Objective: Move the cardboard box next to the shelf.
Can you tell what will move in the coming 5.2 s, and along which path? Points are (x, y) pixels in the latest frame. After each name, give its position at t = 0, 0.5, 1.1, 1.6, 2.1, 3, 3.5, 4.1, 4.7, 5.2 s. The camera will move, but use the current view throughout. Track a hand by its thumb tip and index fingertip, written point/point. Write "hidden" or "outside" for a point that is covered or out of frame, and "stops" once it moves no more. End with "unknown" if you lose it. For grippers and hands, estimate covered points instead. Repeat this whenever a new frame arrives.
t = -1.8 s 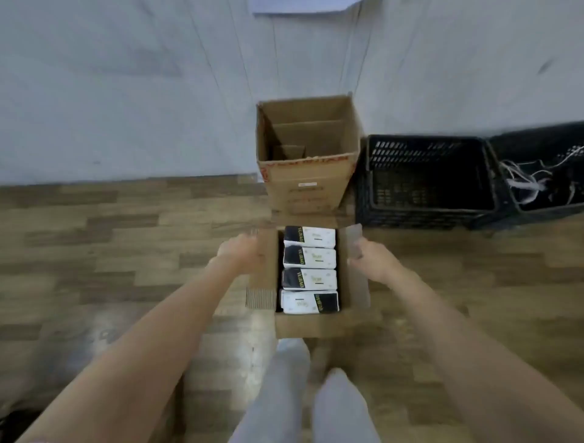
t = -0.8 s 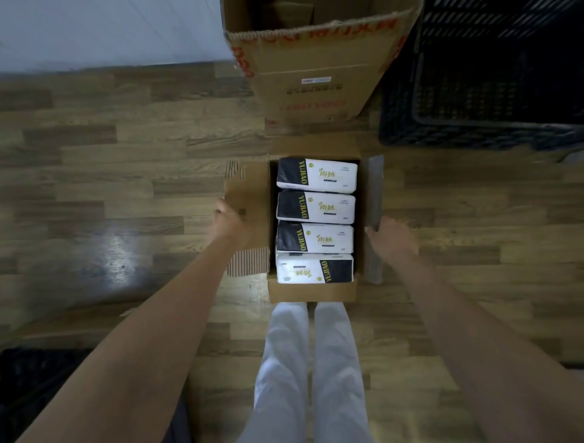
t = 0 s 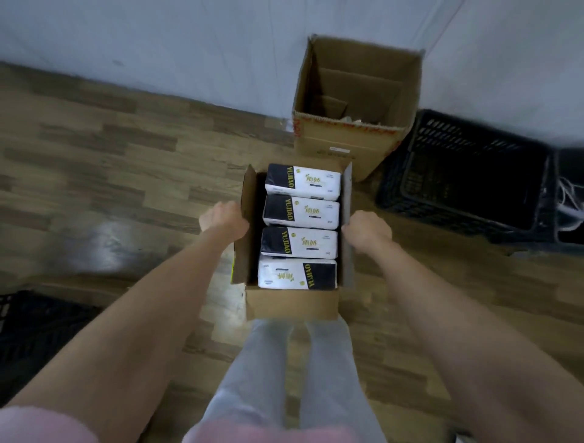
open cardboard box: (294, 242) (229, 274) outside outside outside outside outside outside outside outside
black and white tissue pack: (297, 274) (253, 319) outside outside outside outside outside outside outside outside
black and white tissue pack: (299, 242) (223, 288) outside outside outside outside outside outside outside outside
black and white tissue pack: (301, 212) (190, 255) outside outside outside outside outside outside outside outside
black and white tissue pack: (303, 182) (157, 220) outside outside outside hidden hidden hidden outside outside
left hand: (236, 220)/(232, 215) (120, 337)/(116, 327) outside outside outside unknown
right hand: (349, 225)/(349, 231) (255, 222)/(256, 231) outside outside outside outside outside outside outside outside

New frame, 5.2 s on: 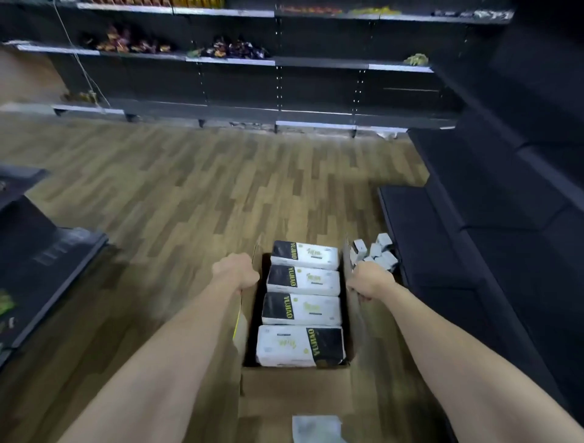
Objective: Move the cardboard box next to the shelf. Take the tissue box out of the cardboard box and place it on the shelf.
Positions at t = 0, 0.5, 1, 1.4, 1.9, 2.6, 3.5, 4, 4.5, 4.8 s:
open cardboard box: (299, 327) (296, 205) (303, 152) (328, 134) (344, 130) (346, 159) stops
black and white tissue pack: (300, 346) (298, 198) (302, 142) (330, 122) (341, 120) (342, 153) (342, 153) (340, 154) (357, 121) (378, 82)
black and white tissue pack: (301, 309) (296, 181) (305, 132) (332, 115) (346, 117) (347, 152) stops
black and white tissue pack: (303, 280) (296, 160) (308, 117) (335, 102) (351, 106) (353, 144) stops
black and white tissue pack: (305, 255) (295, 155) (312, 116) (337, 104) (356, 110) (357, 146) stops
left hand: (244, 277)/(246, 281) (261, 164)/(263, 166) (286, 115)/(285, 119) (312, 102)/(311, 105) (334, 108)/(333, 111) (339, 143)/(337, 145) (334, 145)/(333, 147) (327, 149)/(326, 151) (345, 121)/(345, 122) (373, 83)/(370, 87)
right hand: (360, 285)/(358, 296) (332, 168)/(330, 173) (333, 126)/(332, 128) (354, 112)/(351, 113) (365, 117)/(362, 115) (361, 152)/(360, 156) (357, 155)/(358, 154) (349, 159)/(351, 158) (363, 123)/(367, 125) (388, 82)/(390, 86)

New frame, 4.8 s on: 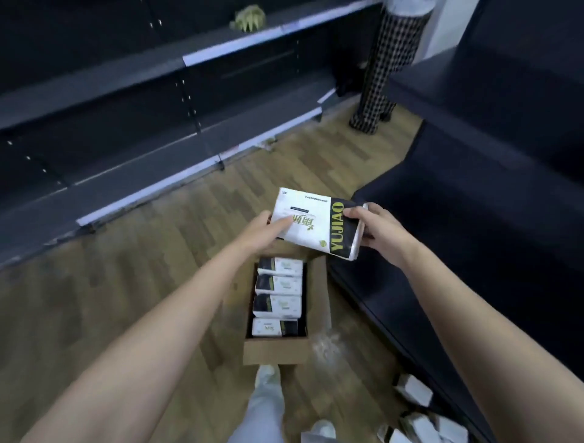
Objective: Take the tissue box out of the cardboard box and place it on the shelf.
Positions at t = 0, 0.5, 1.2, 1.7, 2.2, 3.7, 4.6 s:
black and white tissue pack: (318, 223) (400, 51) (519, 79) (563, 112) (576, 88) (577, 66) (577, 66)
left hand: (292, 214)/(284, 218) (406, 91)/(401, 112) (496, 43)/(472, 69) (560, 69)/(493, 92) (512, 95)/(506, 94) (348, 190)/(344, 185) (255, 308)/(248, 302)
right hand: (345, 212)/(346, 211) (426, 76)/(410, 85) (578, 69)/(551, 83) (554, 149)/outside (571, 104)/outside (402, 175)/(393, 160) (300, 302)/(301, 293)

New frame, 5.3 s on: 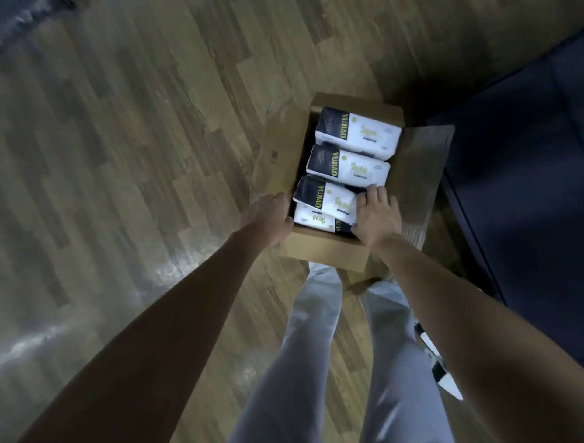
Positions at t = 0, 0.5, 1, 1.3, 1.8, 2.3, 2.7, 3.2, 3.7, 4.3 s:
black and white tissue pack: (328, 199) (397, 162) hidden hidden hidden hidden hidden hidden hidden hidden
left hand: (287, 213)/(283, 202) (323, 121)/(314, 114) unknown
right hand: (355, 220)/(362, 190) (481, 156)/(464, 151) unknown

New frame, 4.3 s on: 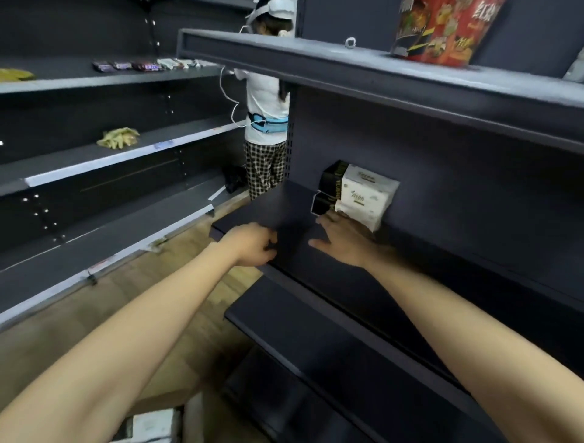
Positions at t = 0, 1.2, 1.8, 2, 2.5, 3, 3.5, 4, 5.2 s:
black and white tissue pack: outside outside outside outside (122, 386) (90, 274) (96, 246) (137, 236) (375, 280)
left hand: (278, 247)/(275, 242) outside outside outside (97, 387)/(97, 394) (61, 285)/(76, 280) (93, 236)/(114, 239) (122, 244)/(134, 232) (358, 243)/(345, 256)
right hand: (309, 234)/(316, 213) outside outside/(153, 442) outside (147, 366)/(151, 368) (131, 270)/(129, 281) (149, 281)/(106, 254) (160, 241)/(172, 231) (375, 309)/(371, 238)

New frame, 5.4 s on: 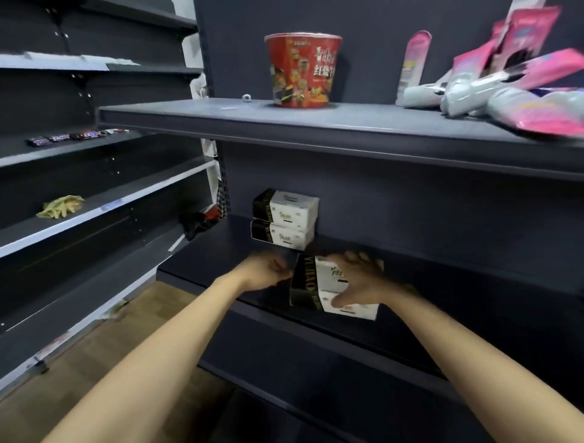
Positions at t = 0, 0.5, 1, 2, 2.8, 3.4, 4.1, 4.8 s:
black and white tissue pack: (336, 286) (338, 241) (335, 233) hidden hidden hidden hidden (329, 245)
black and white tissue pack: outside outside outside outside outside outside (44, 399) (81, 321)
left hand: (293, 270)/(288, 271) (285, 257)/(283, 257) (277, 256)/(278, 251) outside outside outside outside/(24, 412) (10, 319)/(53, 336)
right hand: (332, 302)/(325, 255) (337, 248)/(333, 230) (326, 245)/(326, 230) outside outside outside (87, 365)/(77, 374) (98, 316)/(117, 285)

